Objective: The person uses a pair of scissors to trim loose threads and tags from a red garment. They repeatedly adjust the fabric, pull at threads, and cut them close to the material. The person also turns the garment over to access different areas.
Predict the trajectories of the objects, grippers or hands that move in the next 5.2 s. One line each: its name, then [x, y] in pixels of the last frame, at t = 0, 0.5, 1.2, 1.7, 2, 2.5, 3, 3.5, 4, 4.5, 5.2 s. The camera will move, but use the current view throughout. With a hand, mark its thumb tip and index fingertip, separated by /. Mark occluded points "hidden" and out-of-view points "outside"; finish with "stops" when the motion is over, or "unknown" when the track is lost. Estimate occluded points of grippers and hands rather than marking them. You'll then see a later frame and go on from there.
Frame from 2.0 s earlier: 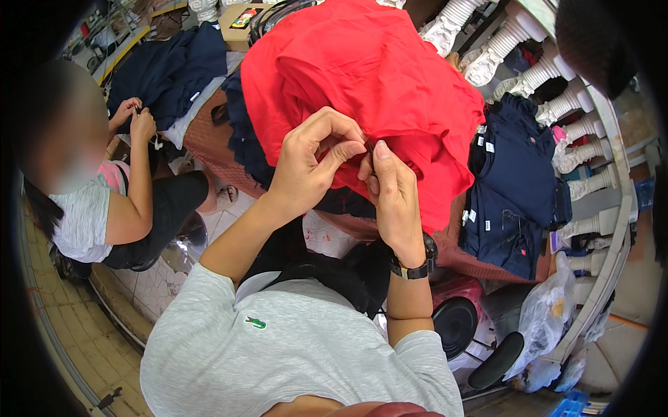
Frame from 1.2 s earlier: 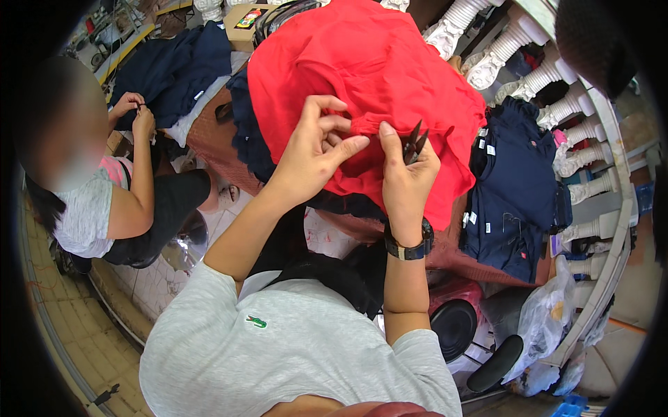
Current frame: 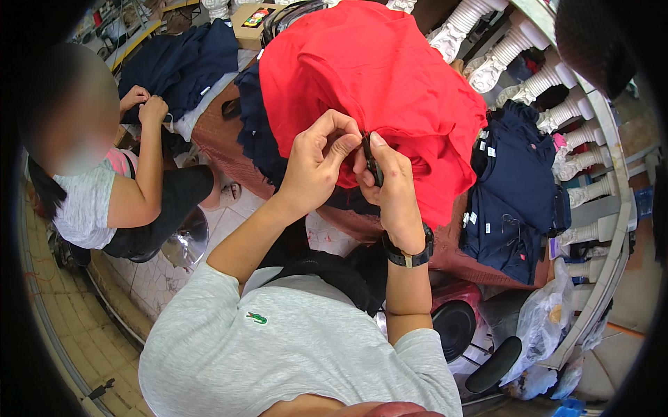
red T-shirt: [373, 99] [374, 99] [372, 100] [377, 100] [379, 102] [387, 104] [375, 99] [373, 97] [378, 97] [377, 104] [378, 97]
small black thread scissors: [373, 162] [414, 148] [392, 168] [412, 148] [445, 127] [447, 149] [353, 177] [356, 174] [378, 152] [450, 126] [449, 139]
left hand: [360, 136]/[358, 140] [363, 137]/[358, 124] [348, 132]/[353, 116] [377, 97]/[370, 92] [403, 88]/[397, 84] [392, 100]/[392, 100] [340, 146]/[338, 144] [338, 148]/[336, 146] [339, 106]/[343, 96] [398, 55]/[392, 47] [409, 106]/[408, 89]
right hand: [380, 134]/[363, 173] [399, 133]/[389, 151] [380, 152]/[377, 166] [391, 127]/[406, 110] [425, 107]/[418, 116] [436, 121]/[435, 126] [362, 151]/[339, 180] [354, 142]/[344, 176] [373, 141]/[380, 118] [417, 116]/[414, 101] [423, 133]/[420, 117]

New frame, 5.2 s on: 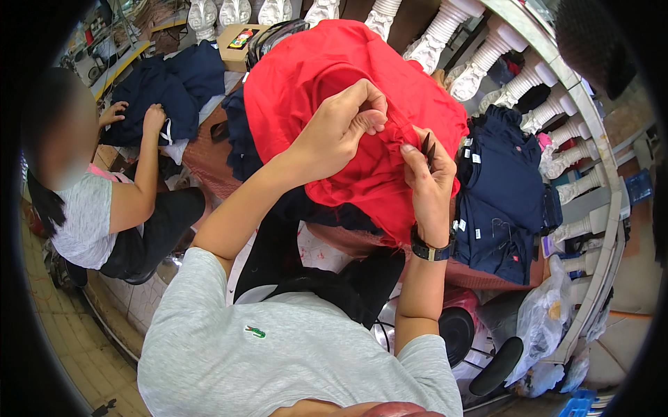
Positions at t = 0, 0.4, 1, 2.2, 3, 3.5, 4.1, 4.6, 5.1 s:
red T-shirt: [357, 117] [356, 119] [357, 114] [372, 125] [354, 143] [374, 131] [363, 118] [394, 83] [384, 139]
small black thread scissors: [428, 152] [424, 162] [404, 172] [514, 137] [438, 233] [498, 161] [493, 122] [574, 123] hidden
left hand: [387, 124]/[385, 107] [393, 130]/[389, 128] [397, 143]/[391, 145] [321, 76]/[356, 36] [254, 150]/[252, 148] [287, 73]/[298, 41] [282, 64]/[271, 19] outside unknown
right hand: [402, 148]/[399, 133] [401, 154]/[403, 134] [415, 150]/[385, 175] [505, 111]/[509, 112] [415, 227]/[424, 229] [504, 111]/[498, 105] [468, 126]/[478, 114] [567, 97]/[563, 99] [560, 30]/[567, 27]

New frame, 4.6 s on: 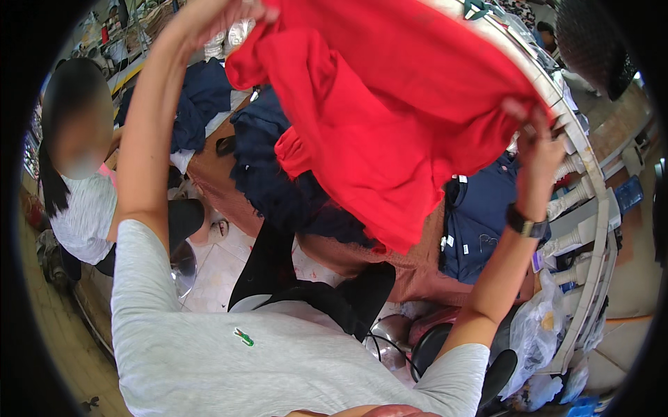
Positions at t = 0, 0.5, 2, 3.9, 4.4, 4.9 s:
red T-shirt: [386, 104] [378, 157] [354, 139] [343, 142] stops
small black thread scissors: [545, 131] hidden [387, 206] [339, 221] [343, 204] [297, 265]
left hand: outside outside [323, 132]/[320, 129] [321, 171]/[321, 166] [297, 169]/[319, 153] [326, 181]/[324, 162]
right hand: [537, 109]/[534, 112] [536, 51]/[543, 47] [368, 187]/[370, 171] [320, 217]/[323, 206] [338, 198]/[335, 175] [294, 263]/[298, 251]

